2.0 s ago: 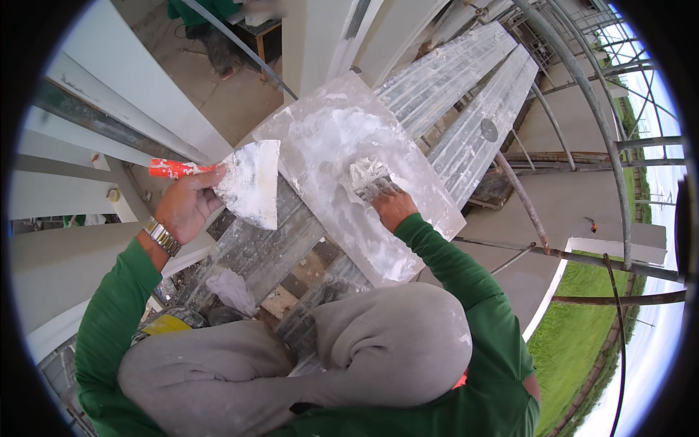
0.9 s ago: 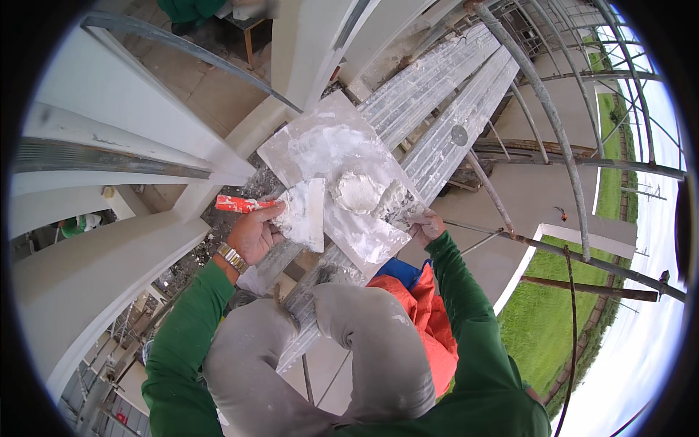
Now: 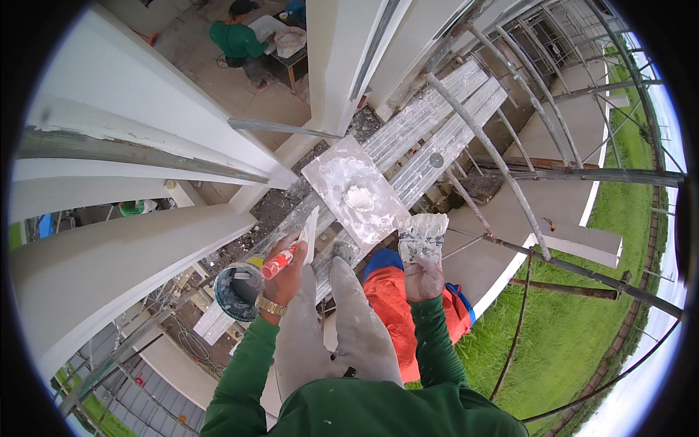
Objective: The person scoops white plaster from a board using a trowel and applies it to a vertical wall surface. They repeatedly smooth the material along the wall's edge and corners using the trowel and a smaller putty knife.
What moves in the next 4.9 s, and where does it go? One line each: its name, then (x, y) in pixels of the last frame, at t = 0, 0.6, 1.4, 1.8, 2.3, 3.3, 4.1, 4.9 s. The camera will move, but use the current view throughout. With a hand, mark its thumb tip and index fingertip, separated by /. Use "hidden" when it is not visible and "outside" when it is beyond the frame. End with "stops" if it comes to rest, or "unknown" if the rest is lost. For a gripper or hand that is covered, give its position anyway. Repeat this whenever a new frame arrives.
wide putty knife with red handle: (299, 244) (291, 298) (137, 322) (157, 348) (169, 306) (108, 258) hidden hidden
small rectangular steel scraper blade: (422, 238) (366, 325) (306, 263) (213, 260) (145, 137) hidden hidden hidden
left hand: (301, 248)/(293, 233) (268, 298)/(287, 272) (137, 349)/(123, 297) (174, 343)/(147, 322) (182, 311)/(159, 289) (103, 272)/(103, 254) unknown
right hand: (421, 260)/(430, 233) (383, 332)/(380, 329) (331, 292)/(320, 250) (251, 271)/(219, 245) (186, 136)/(144, 117) unknown

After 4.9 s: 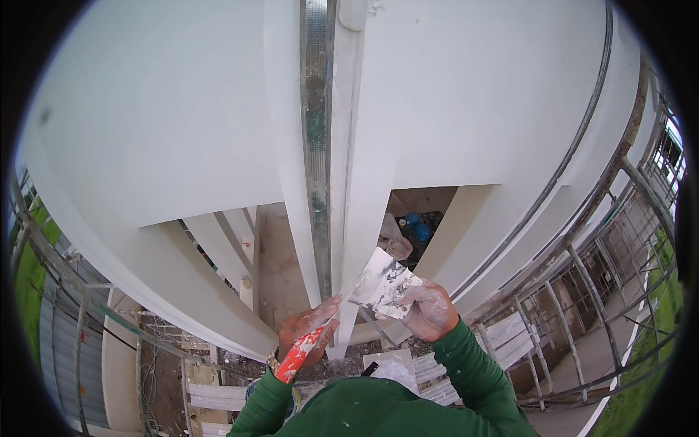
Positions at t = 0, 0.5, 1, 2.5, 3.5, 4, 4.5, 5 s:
wide putty knife with red handle: (323, 323) (319, 318) (317, 318) (344, 407) (374, 392) (417, 386) (375, 376) (324, 364)
small rectangular steel scraper blade: (386, 284) (377, 69) (409, 73) (382, 415) (418, 400) (446, 402) (415, 383) (398, 330)
left hand: (337, 325)/(334, 307) (324, 323)/(315, 309) (324, 317)/(317, 303) (341, 401)/(342, 405) (370, 387)/(378, 387) (413, 381)/(424, 377) (378, 384)/(371, 365) (327, 368)/(328, 352)
right hand: (405, 299)/(386, 276) (409, 96)/(380, 86) (435, 92)/(410, 79) (381, 422)/(381, 418) (414, 411)/(421, 401) (439, 407)/(443, 401) (430, 394)/(423, 382) (412, 353)/(404, 328)

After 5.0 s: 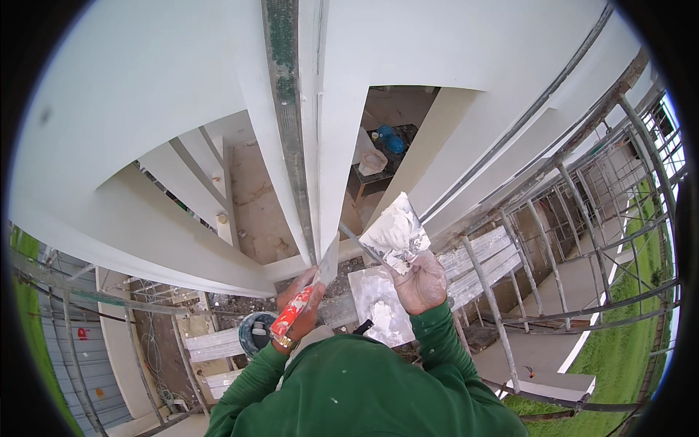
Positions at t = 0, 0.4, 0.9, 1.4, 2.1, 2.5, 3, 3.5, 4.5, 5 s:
wide putty knife with red handle: (315, 284) (301, 271) (285, 244) (313, 257) (307, 279) (298, 272) (314, 282) (326, 274) (324, 285) (309, 289)
small rectangular steel scraper blade: (395, 234) (351, 274) (375, 213) (382, 178) outside (392, 49) (360, 244) (372, 268) (381, 85) (335, 31)
left hand: (319, 289)/(317, 269) (281, 269)/(302, 246) (290, 254)/(274, 235) (319, 268)/(308, 251) (295, 289)/(301, 269) (286, 283)/(290, 260) (324, 284)/(313, 263) (306, 281)/(323, 255) (333, 288)/(320, 272) (317, 291)/(303, 274)
right hand: (415, 260)/(402, 231) (352, 282)/(349, 257) (400, 221)/(389, 208) (408, 193)/(396, 174) outside (424, 82)/(392, 54) (381, 244)/(354, 230) (393, 272)/(371, 268) (409, 114)/(388, 83) (357, 52)/(330, 43)

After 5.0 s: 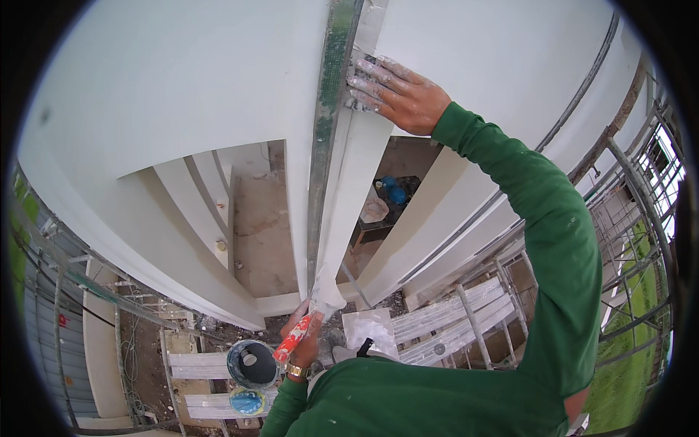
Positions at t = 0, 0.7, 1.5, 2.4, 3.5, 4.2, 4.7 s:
wide putty knife with red handle: (312, 312) (302, 294) (310, 315) (305, 312) (301, 320) (310, 312) (330, 295)
small rectangular steel scraper blade: (366, 83) (374, 265) (370, 137) (381, 223) (353, 100) (349, 269) (397, 270)
left hand: (320, 314)/(308, 298) (311, 305)/(293, 287) (314, 322)/(303, 307) (314, 321)/(303, 307) (306, 321)/(296, 310) (299, 315)/(309, 302) (319, 299)/(324, 282)
right hand: (381, 104)/(360, 93) (386, 268)/(373, 258) (388, 163)/(368, 152) (387, 236)/(375, 224) (372, 125)/(357, 116) (375, 272)/(350, 261) (398, 277)/(389, 269)

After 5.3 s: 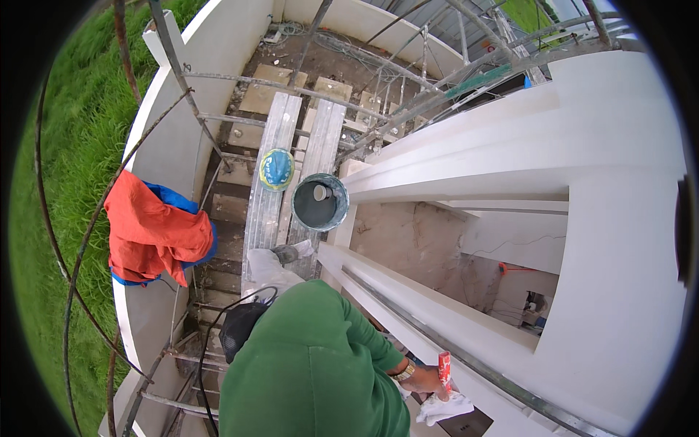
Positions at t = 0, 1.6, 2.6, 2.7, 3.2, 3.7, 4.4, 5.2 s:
wide putty knife with red handle: (444, 395) (403, 361) (402, 338) (398, 337) (388, 335) (387, 340) (366, 308) (359, 278)
small rectangular steel scraper blade: hidden (400, 380) (460, 425) outside (506, 408) (506, 409) (401, 420) (239, 400)
left hand: (447, 400)/(457, 394) (413, 355)/(413, 360) (402, 347)/(409, 334) (399, 345)/(405, 331) (389, 340)/(395, 328) (390, 350)/(398, 343) (370, 313)/(377, 305) (364, 281)/(364, 274)
right hand: (390, 390)/(394, 381) (384, 387)/(403, 381) (451, 435)/(461, 429) outside/(476, 436) (487, 414)/(494, 409) (492, 415)/(502, 407) (391, 427)/(402, 419) (236, 402)/(233, 404)

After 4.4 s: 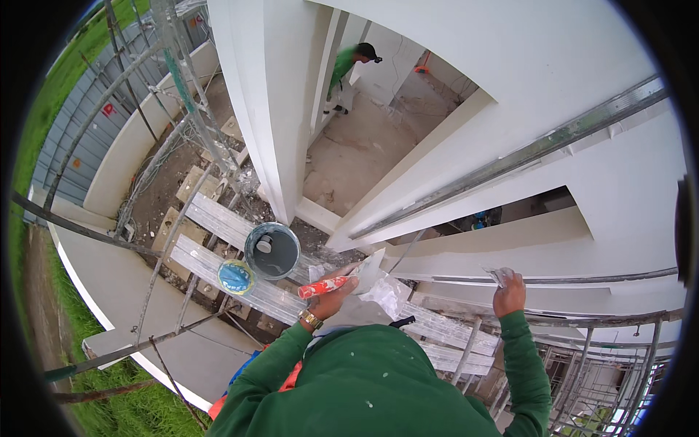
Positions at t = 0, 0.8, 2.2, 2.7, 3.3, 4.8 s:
wide putty knife with red handle: (352, 280) (322, 273) (474, 307) (483, 299) (476, 277) (385, 254)
small rectangular steel scraper blade: (501, 276) (428, 392) hidden hidden hidden (418, 328)
left hand: (357, 280)/(356, 266) (325, 273)/(324, 263) (482, 317)/(473, 314) (481, 320)/(475, 312) (467, 311)/(459, 301) (392, 262)/(385, 264)
right hand: (503, 291)/(500, 275) (429, 396)/(430, 398) unknown

